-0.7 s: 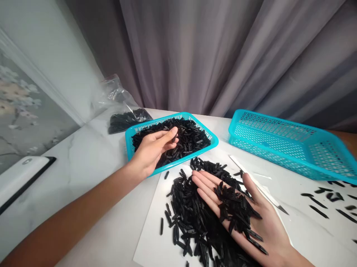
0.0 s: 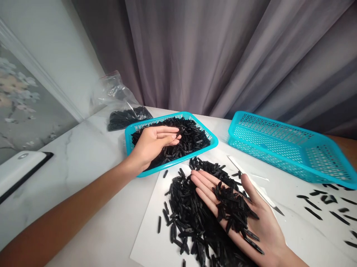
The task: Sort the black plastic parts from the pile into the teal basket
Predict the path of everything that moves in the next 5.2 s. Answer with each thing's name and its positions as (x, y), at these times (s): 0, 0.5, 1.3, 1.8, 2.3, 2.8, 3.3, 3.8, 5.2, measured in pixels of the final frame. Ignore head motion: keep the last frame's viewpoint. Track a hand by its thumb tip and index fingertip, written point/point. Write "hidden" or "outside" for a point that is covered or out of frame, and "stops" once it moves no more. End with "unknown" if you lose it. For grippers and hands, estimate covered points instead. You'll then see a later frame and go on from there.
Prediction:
small black plastic part: hidden hidden hidden hidden (209, 188) (208, 188) (213, 189) (212, 194) (211, 172)
left hand: (181, 134)/(180, 129) (199, 161)/(201, 154) (217, 197)/(231, 190) (211, 186)/(226, 190) (204, 183)/(214, 178) (212, 192)/(227, 188) (208, 183)/(224, 186) (209, 190)/(220, 196) (208, 171)/(209, 168)
right hand: (238, 172)/(206, 168) (237, 172)/(205, 168) (239, 172)/(213, 177) (236, 172)/(205, 169) stops

